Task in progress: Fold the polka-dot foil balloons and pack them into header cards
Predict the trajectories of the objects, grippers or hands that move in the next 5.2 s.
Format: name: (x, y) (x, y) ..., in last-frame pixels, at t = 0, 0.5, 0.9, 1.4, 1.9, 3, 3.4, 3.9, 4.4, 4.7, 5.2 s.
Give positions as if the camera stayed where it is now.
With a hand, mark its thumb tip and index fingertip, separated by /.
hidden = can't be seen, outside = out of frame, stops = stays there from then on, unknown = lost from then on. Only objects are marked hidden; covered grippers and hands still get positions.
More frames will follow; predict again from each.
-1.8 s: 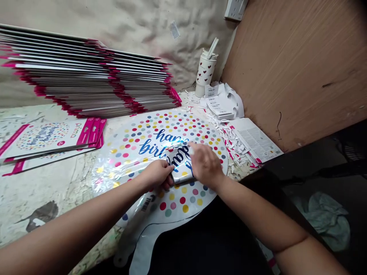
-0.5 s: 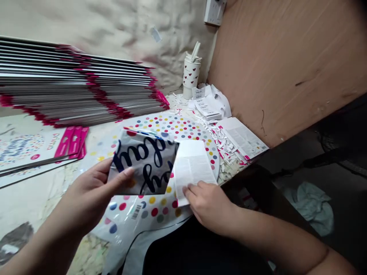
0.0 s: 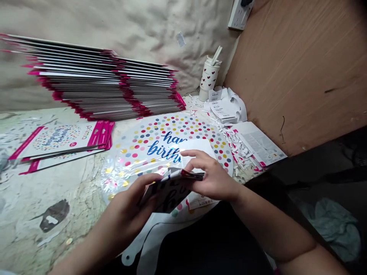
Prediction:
polka-dot birthday foil balloon: (172, 189) (178, 186) (176, 177) (212, 137) (204, 149) (196, 158) hidden hidden hidden hidden hidden
white and pink header card sleeve: (201, 172) (201, 172) (201, 172) (207, 177) (173, 192) (180, 194) (180, 175) (187, 183) (183, 189) (185, 195) (184, 194)
left hand: (159, 199)/(161, 180) (154, 195)/(150, 199) (157, 175)/(153, 169) (206, 192)/(204, 177) (180, 175)/(182, 178) (190, 169)/(190, 170) (179, 159)/(178, 159) (168, 168)/(172, 168) (169, 181)/(166, 209) (171, 183)/(172, 204) (166, 185)/(167, 204)
right hand: (183, 185)/(185, 180) (186, 176)/(187, 179) (193, 170)/(187, 159) (218, 144)/(214, 138) (210, 149)/(210, 145) (193, 158)/(194, 153) (194, 154)/(190, 139) (192, 139)/(190, 147) (171, 175)/(172, 178) (177, 177)/(174, 179) (199, 163)/(200, 166)

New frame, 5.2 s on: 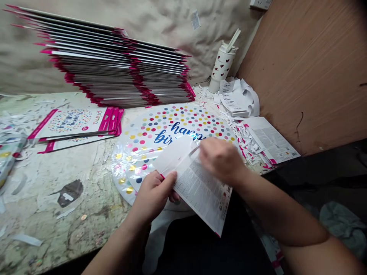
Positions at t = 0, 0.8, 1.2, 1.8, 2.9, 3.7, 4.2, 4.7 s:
white and pink header card sleeve: (195, 183) (181, 162) (179, 155) (174, 153) (212, 166) (72, 116) stops
polka-dot birthday foil balloon: (175, 147) (175, 147) (175, 147) (175, 147) (175, 147) (175, 147) (181, 153) (182, 152)
left hand: (176, 173)/(176, 192) (174, 200)/(180, 198) (184, 181)/(184, 178) (171, 184)/(170, 196) (174, 175)/(177, 162) (125, 157)/(133, 145) (176, 211)/(185, 198) (176, 201)/(177, 204)
right hand: (211, 154)/(210, 158) (203, 191)/(196, 187) (199, 176)/(196, 170) (191, 175)/(184, 168) (215, 163)/(212, 148) (189, 181)/(181, 174) (195, 175)/(187, 171) (196, 179)/(189, 176)

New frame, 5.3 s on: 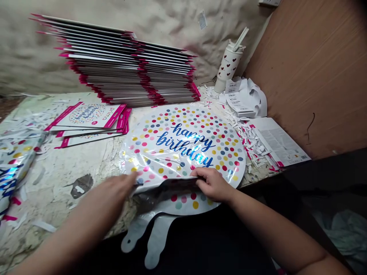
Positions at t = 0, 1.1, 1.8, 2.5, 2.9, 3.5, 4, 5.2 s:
polka-dot birthday foil balloon: (185, 148) (179, 131) (176, 136) (173, 136) (159, 131) (155, 131) (176, 112) (166, 169)
left hand: (125, 189)/(138, 174) (132, 141)/(134, 143) (171, 159)/(166, 145) (199, 163)/(188, 143) unknown
right hand: (197, 179)/(192, 182) (230, 134)/(229, 139) (189, 142)/(191, 127) (203, 115)/(210, 102) (155, 159)/(142, 149) (150, 148)/(149, 149) (204, 141)/(193, 133) (194, 182)/(183, 180)

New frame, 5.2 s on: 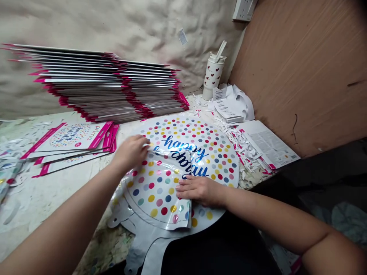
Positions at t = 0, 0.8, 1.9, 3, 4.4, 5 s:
polka-dot birthday foil balloon: (158, 187) (164, 188) (172, 187) (170, 177) (181, 173) (180, 169)
left hand: (151, 146)/(150, 145) (188, 156)/(186, 155) (182, 154)/(180, 155) (178, 214)/(173, 187) (177, 174)/(170, 185) (177, 178)/(166, 182)
right hand: (188, 197)/(177, 196) (188, 198)/(178, 198) (200, 189)/(191, 188) (185, 180)/(175, 170) (188, 160)/(188, 151) (174, 176)/(177, 152)

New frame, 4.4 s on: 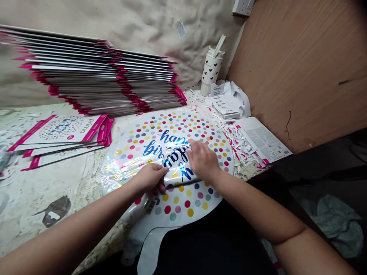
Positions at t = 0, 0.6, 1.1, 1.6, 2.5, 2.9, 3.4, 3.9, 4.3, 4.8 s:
polka-dot birthday foil balloon: (178, 166) (177, 162) (171, 166) (151, 167) (210, 151) (214, 156) (205, 150) (198, 158) (200, 158) (196, 162)
white and pink header card sleeve: (262, 140) (262, 140) (265, 135) (189, 173) (169, 190) (183, 192) (172, 201) (173, 203) (175, 206) (174, 201)
left hand: (174, 168)/(166, 178) (174, 171)/(163, 175) (162, 164)/(161, 162) (136, 173)/(133, 158) (158, 187)/(151, 186) (162, 203)/(164, 175) (185, 167)/(187, 166) (190, 175)/(187, 173) (190, 173)/(190, 173) (186, 168)/(187, 171)
right hand: (185, 153)/(184, 145) (171, 169)/(173, 146) (285, 154)/(275, 148) (187, 199)/(182, 174) (214, 152)/(211, 144) (217, 155)/(214, 150) (209, 149)/(208, 147) (205, 159)/(203, 154) (198, 155)/(197, 151) (190, 155)/(194, 151)

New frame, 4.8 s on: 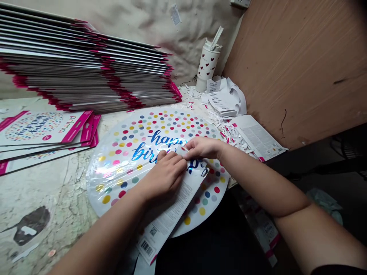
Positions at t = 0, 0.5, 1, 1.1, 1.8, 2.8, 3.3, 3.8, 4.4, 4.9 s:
white and pink header card sleeve: (171, 208) (170, 180) (171, 182) (180, 185) (180, 197) (191, 193) (190, 167) (161, 175) (159, 169) (157, 171)
left hand: (183, 171)/(184, 174) (174, 160)/(172, 161) (158, 172)/(158, 159) (157, 172)/(161, 177) (164, 184)/(160, 212) (182, 187)/(183, 209) (184, 196)/(174, 176) (159, 228)/(171, 218) (134, 203)/(132, 195) (145, 192)/(144, 192)
right hand: (187, 157)/(191, 153) (190, 154)/(184, 136) (189, 147)/(184, 144) (191, 134)/(187, 144) (169, 176)/(167, 178) (191, 172)/(188, 174) (195, 194)/(184, 169) (189, 205)/(183, 201) (182, 191)/(163, 183) (163, 208)/(156, 198)

